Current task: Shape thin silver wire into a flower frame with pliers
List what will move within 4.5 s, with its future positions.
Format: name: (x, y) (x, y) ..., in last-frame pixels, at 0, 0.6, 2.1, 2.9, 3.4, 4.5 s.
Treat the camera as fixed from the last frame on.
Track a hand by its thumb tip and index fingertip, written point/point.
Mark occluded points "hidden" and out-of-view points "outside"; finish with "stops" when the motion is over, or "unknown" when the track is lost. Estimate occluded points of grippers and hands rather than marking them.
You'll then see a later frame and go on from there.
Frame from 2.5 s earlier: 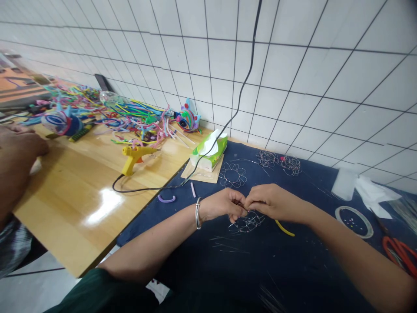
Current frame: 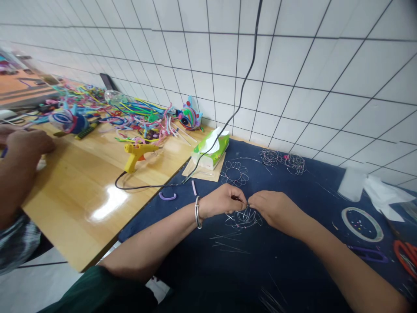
silver wire flower frame: (244, 217) (245, 218) (245, 213) (245, 220) (245, 224) (239, 210)
yellow-handled pliers: (281, 223) (281, 223) (281, 223) (281, 223) (281, 223) (278, 209)
left hand: (243, 208)/(247, 210) (246, 207)/(247, 209) (247, 201)/(249, 202) (247, 204)/(248, 203) (248, 209)/(251, 208) (244, 198)/(245, 198)
right hand: (255, 208)/(250, 209) (258, 202)/(251, 204) (254, 213)/(254, 208) (253, 211)/(255, 212) (250, 214)/(256, 214) (255, 221)/(257, 212)

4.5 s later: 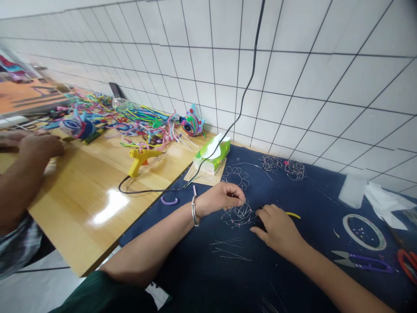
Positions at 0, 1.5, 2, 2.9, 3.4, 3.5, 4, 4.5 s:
silver wire flower frame: (238, 215) (240, 212) (240, 210) (244, 216) (251, 211) (251, 212) (250, 214) (248, 212)
yellow-handled pliers: (277, 215) (283, 219) (279, 230) (254, 192) (263, 192) (263, 192) (261, 195) (260, 194)
right hand: (255, 227)/(257, 217) (280, 224)/(278, 218) (279, 237)/(278, 219) (251, 197)/(253, 202) (259, 196)/(260, 199) stops

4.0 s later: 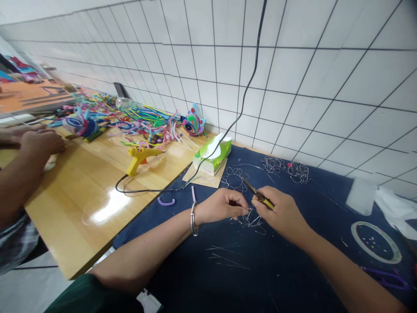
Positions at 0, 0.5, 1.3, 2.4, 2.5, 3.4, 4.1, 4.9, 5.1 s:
yellow-handled pliers: (262, 198) (261, 197) (260, 198) (259, 199) (261, 197) (265, 196) (264, 195) (265, 194) (273, 192)
left hand: (249, 213)/(248, 213) (249, 212)/(249, 211) (242, 209)/(246, 213) (240, 211)/(242, 215) (241, 209)/(243, 213) (249, 208)/(246, 208) (248, 209)/(248, 211) (250, 212)/(250, 213) (250, 213)/(250, 213)
right hand: (259, 202)/(259, 204) (259, 200)/(257, 204) (256, 201)/(256, 204) (254, 202)/(254, 204) (255, 201)/(254, 201) (258, 198)/(257, 198) (257, 198)/(256, 198) (259, 194)/(257, 198) (271, 192)/(266, 197)

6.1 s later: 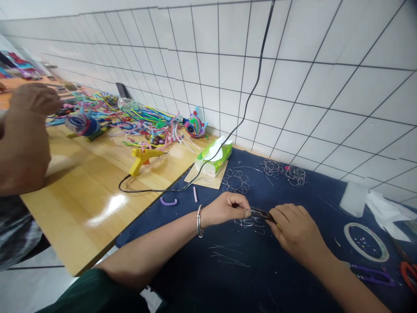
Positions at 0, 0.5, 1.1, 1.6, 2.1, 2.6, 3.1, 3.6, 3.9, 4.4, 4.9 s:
silver wire flower frame: (251, 220) (251, 220) (250, 213) (250, 208) (250, 207) (252, 210) (252, 216) (251, 211) (251, 208) stops
left hand: (250, 214)/(249, 216) (252, 218)/(254, 219) (249, 211)/(248, 214) (246, 209)/(249, 212) (244, 209)/(245, 214) (249, 211)/(249, 215) (252, 214)/(248, 217) (246, 211)/(246, 216) stops

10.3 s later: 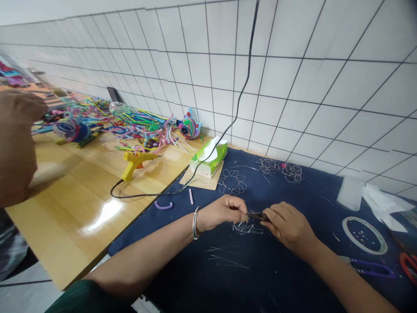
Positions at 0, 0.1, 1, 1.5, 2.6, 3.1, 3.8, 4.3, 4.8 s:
silver wire flower frame: (246, 225) (246, 224) (247, 219) (245, 219) (247, 215) (247, 211) (246, 223) (247, 219) (246, 215)
left hand: (247, 219)/(245, 220) (247, 218)/(244, 220) (242, 217)/(243, 219) (242, 218)/(243, 221) (240, 215)/(242, 220) (239, 214)/(241, 218) (247, 218)/(246, 220) (243, 216)/(244, 220) (240, 215)/(241, 220)

